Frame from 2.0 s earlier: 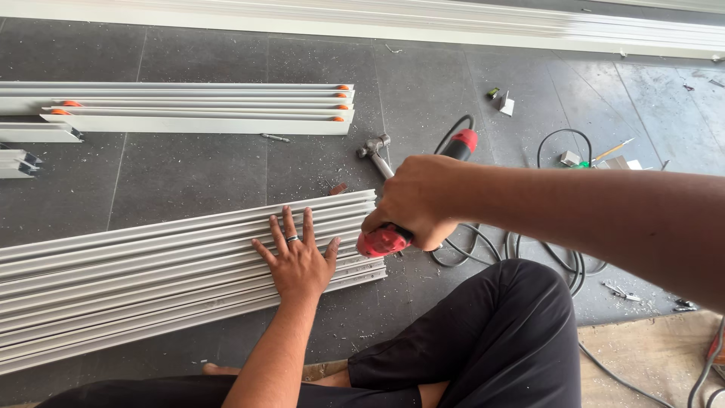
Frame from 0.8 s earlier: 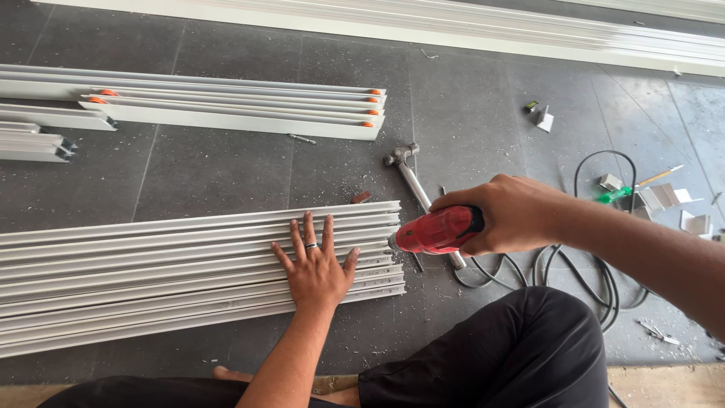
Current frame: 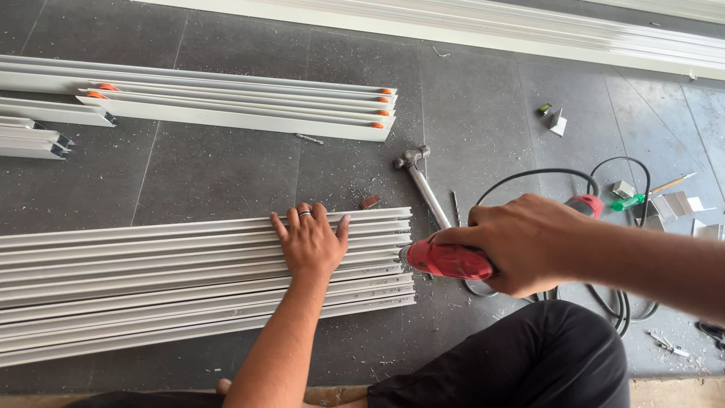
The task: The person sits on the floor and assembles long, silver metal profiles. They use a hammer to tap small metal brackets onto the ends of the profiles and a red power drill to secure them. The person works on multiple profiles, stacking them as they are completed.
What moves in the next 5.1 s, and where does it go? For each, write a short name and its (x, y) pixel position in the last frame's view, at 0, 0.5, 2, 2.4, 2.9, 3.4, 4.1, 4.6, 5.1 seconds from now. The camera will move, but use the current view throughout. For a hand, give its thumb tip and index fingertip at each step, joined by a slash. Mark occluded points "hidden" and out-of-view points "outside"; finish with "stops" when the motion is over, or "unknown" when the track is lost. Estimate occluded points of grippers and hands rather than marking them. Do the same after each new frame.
red power drill: (464, 258) (462, 252) (467, 227) (456, 243) (441, 231) (470, 209) (455, 211) (448, 200) (452, 206)
right hand: (491, 280)/(433, 241) (505, 263)/(427, 252) (490, 258)/(449, 213) (501, 258)/(431, 236) (477, 233)/(414, 239) (500, 235)/(454, 192) (486, 229)/(437, 197) (477, 224)/(435, 185) (478, 231)/(435, 192)

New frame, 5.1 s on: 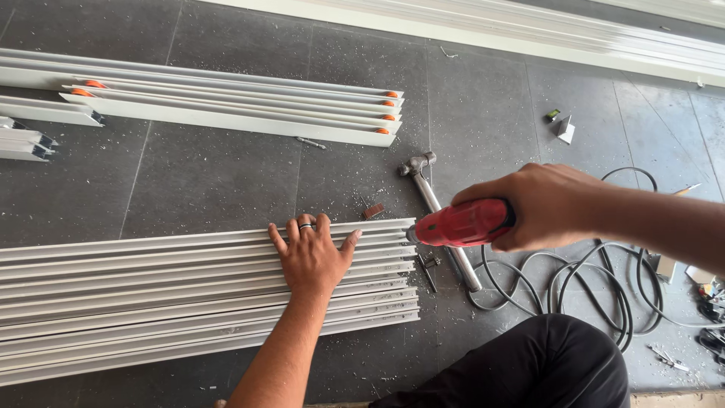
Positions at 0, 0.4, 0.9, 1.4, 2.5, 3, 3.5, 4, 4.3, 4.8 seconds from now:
red power drill: (467, 222) (474, 253) (463, 237) (464, 231) (459, 228) (449, 224) (454, 226) (452, 228) (486, 203) (482, 213)
left hand: (357, 234)/(320, 220) (357, 234)/(323, 223) (356, 235)/(323, 220) (357, 233)/(324, 221) (355, 232)/(324, 220) (356, 231)/(324, 218) (356, 231)/(324, 217) (356, 234)/(322, 223) (355, 234)/(318, 225) (343, 227)/(327, 225)
right hand: (495, 251)/(449, 206) (526, 282)/(439, 252) (522, 250)/(437, 245) (515, 233)/(431, 235) (511, 232)/(424, 228) (492, 217)/(433, 228) (482, 223)/(421, 222) (482, 239)/(424, 228) (516, 235)/(465, 179) (510, 247)/(469, 194)

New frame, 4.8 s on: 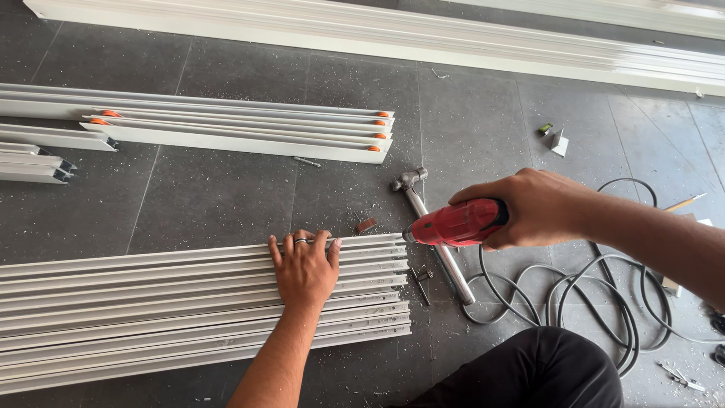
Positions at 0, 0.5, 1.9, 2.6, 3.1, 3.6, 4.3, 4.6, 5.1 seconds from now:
red power drill: (460, 222) (450, 221) (425, 220) (424, 220) (430, 224) (452, 224) (533, 224) (565, 291) (576, 321)
left hand: (338, 242)/(324, 242) (336, 243)/(322, 242) (336, 243)/(324, 243) (334, 242)/(321, 238) (334, 244)/(320, 241) (331, 243)/(315, 240) (324, 242)/(310, 230) (335, 270)/(313, 232) (319, 371)/(332, 296)
right hand: (487, 254)/(447, 206) (479, 251)/(438, 205) (481, 214)/(409, 228) (471, 212)/(415, 225) (464, 219)/(417, 232) (484, 211)/(423, 240) (545, 256)/(522, 215) (565, 322)/(557, 289) (572, 311)/(566, 268)

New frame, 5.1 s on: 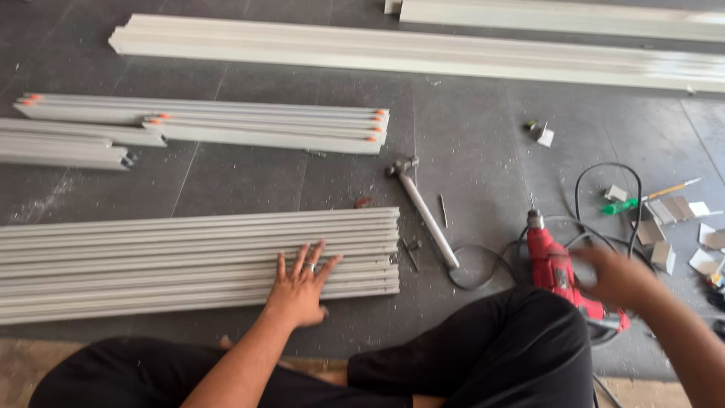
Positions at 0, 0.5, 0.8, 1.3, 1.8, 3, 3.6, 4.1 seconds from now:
bundle of long silver profiles: (199, 291) (186, 285) (188, 282) (187, 278) (189, 277) (194, 279) (196, 277) (198, 273)
bundle of long silver profiles: (199, 258) (183, 257) (194, 234) stops
bundle of long silver profiles: (199, 230) (192, 224) (197, 210) stops
left hand: (324, 316)/(339, 254) (312, 297)/(314, 245) (315, 289)/(316, 240) (318, 292)/(320, 245) (317, 294)/(316, 246) (317, 304)/(317, 253) (316, 298)/(318, 247) (323, 277)/(309, 244)
right hand: (567, 287)/(561, 247) (399, 291)/(403, 252) (398, 281)/(400, 244) (386, 284)/(392, 249) (386, 285)/(392, 250) (383, 298)/(387, 253) (380, 280)/(391, 256) (382, 261)/(388, 266)

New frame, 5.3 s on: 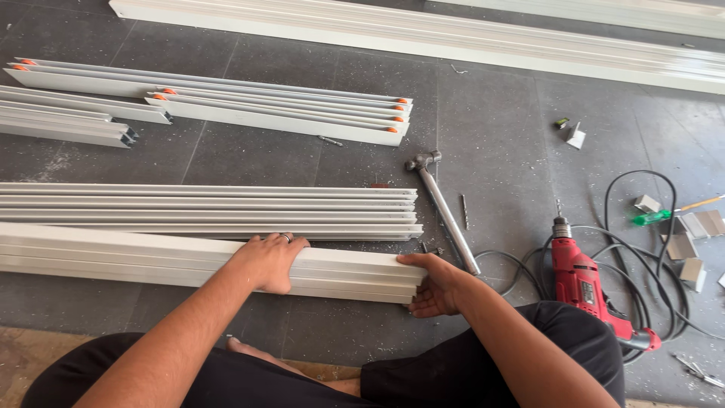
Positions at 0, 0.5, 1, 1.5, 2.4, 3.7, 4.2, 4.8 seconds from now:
bundle of long silver profiles: (204, 261) (195, 282) (185, 281) (192, 282) (227, 252) stops
bundle of long silver profiles: (207, 224) (207, 224) (207, 224) (207, 224) (208, 206) (216, 213) (216, 214) (228, 222)
left hand: (280, 285)/(307, 242) (299, 310)/(305, 251) (306, 310)/(303, 246) (309, 315)/(301, 249) (290, 244)/(283, 216) (286, 221)/(286, 216) (303, 241)/(289, 218) (296, 252)/(288, 218)
right hand: (400, 256)/(407, 294) (408, 240)/(422, 269) (408, 247)/(413, 244) (415, 242)/(422, 229) (404, 239)/(408, 217) (408, 227)/(403, 220) (410, 223)/(407, 234) (408, 214)/(412, 236)

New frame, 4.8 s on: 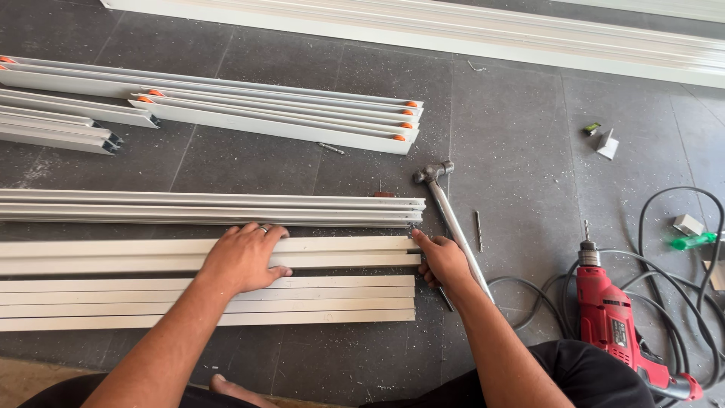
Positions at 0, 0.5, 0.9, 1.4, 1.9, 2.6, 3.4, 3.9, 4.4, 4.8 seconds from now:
bundle of long silver profiles: (210, 209) (210, 209) (226, 205) (226, 223) (218, 225) (209, 231) (199, 227) stops
small reddish-brown block: (384, 194) (384, 194) (384, 194) (384, 194) (384, 194) (384, 194) (384, 194) (384, 194) (386, 197) (395, 218)
left hand: (291, 274)/(283, 234) (288, 238)/(278, 189) (281, 219)/(284, 192) (292, 216)/(289, 218) (293, 234)/(286, 212) (293, 249)/(280, 217) (343, 262)/(323, 217) (352, 265)/(332, 222) (348, 263)/(333, 225) (365, 266)/(354, 225)
right hand: (415, 231)/(420, 253) (415, 235)/(430, 196) (405, 232)/(435, 179) (417, 236)/(410, 197) (413, 226)/(419, 213) (339, 357)/(333, 294) (432, 215)/(427, 201) (412, 228)/(411, 210) (383, 198)/(396, 192) (402, 218)/(406, 214)

